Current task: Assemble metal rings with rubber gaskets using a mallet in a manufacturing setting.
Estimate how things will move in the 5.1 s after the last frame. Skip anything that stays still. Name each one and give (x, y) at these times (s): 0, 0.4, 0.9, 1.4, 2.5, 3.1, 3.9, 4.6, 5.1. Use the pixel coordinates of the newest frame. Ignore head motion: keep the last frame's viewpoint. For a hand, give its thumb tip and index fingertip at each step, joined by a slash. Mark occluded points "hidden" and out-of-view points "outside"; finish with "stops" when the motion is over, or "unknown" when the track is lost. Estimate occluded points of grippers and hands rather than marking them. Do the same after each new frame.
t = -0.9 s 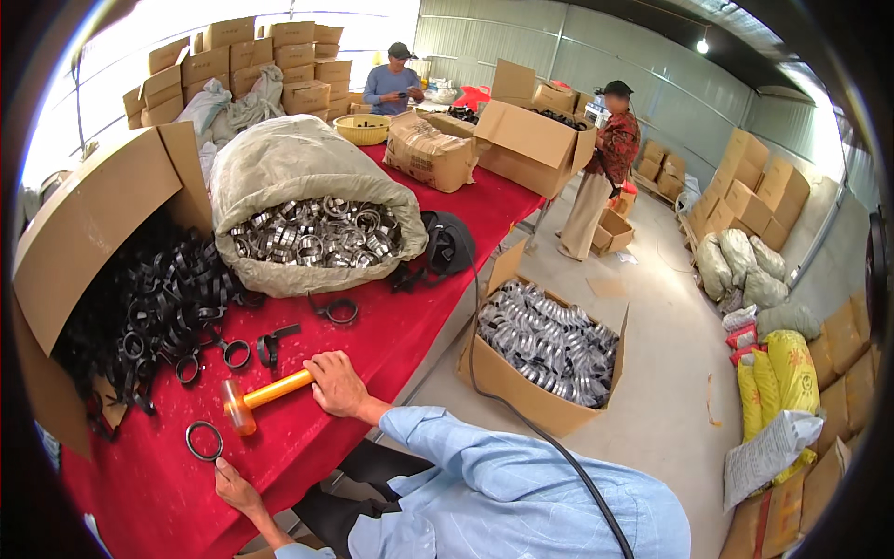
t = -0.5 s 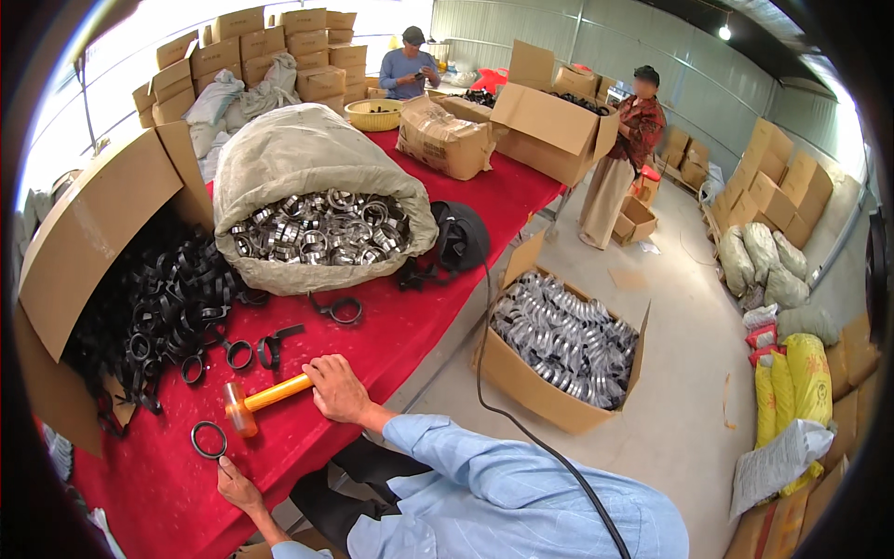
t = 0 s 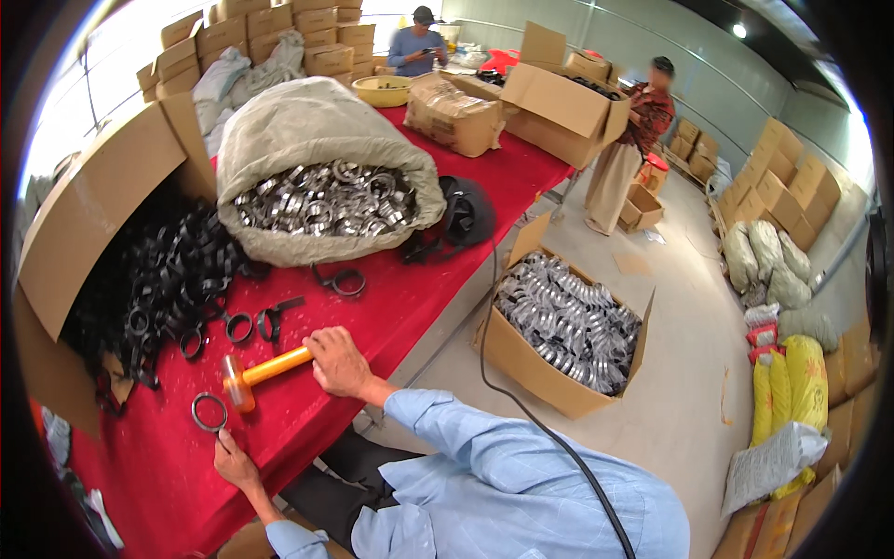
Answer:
orange mallet with yellow handle: (265, 370) (262, 377) (265, 373) (265, 375) (266, 372) (268, 371) (265, 381) (309, 426) (285, 379)
metal ring with black rubber gasket: (210, 412) (222, 423) (221, 437) (223, 434) (217, 424) (208, 434) (257, 460) (261, 444) (260, 445)
left hand: (221, 432)/(229, 439) (226, 440)/(235, 455) (223, 454)/(233, 470) (229, 452)/(234, 465) (223, 442)/(229, 455) (218, 452)/(233, 467) (265, 473)/(287, 479) (271, 461)/(303, 470) (269, 462)/(301, 472)
right hand: (317, 365)/(307, 339) (321, 367)/(309, 343) (321, 372)/(309, 344) (322, 370)/(309, 342) (317, 375)/(302, 342) (315, 374)/(301, 343) (311, 377)/(298, 354) (361, 439)/(337, 419) (344, 408)/(329, 382)

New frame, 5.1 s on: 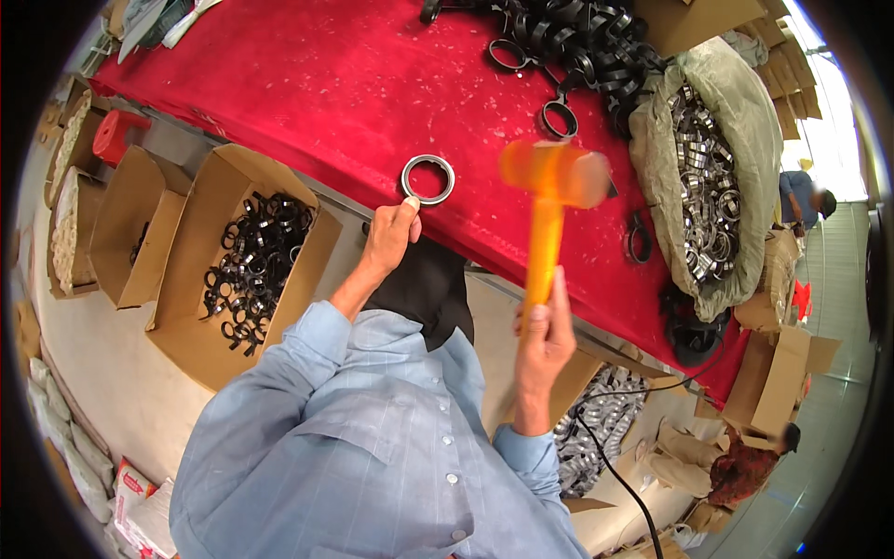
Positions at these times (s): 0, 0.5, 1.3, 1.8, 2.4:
orange mallet with yellow handle: (548, 212) (492, 219) (515, 179) (481, 174) (495, 165)
metal ring with black rubber gasket: (427, 179) (425, 183) (285, 229) hidden hidden
left hand: (412, 199)/(410, 238) (426, 219)/(408, 232) (296, 261)/(292, 267) (319, 159)/(319, 162) (452, 110)/(450, 105)
right hand: (540, 302)/(560, 271) (508, 313)/(528, 271) (533, 263)/(547, 230) (523, 236)/(533, 208) (539, 239)/(561, 217)

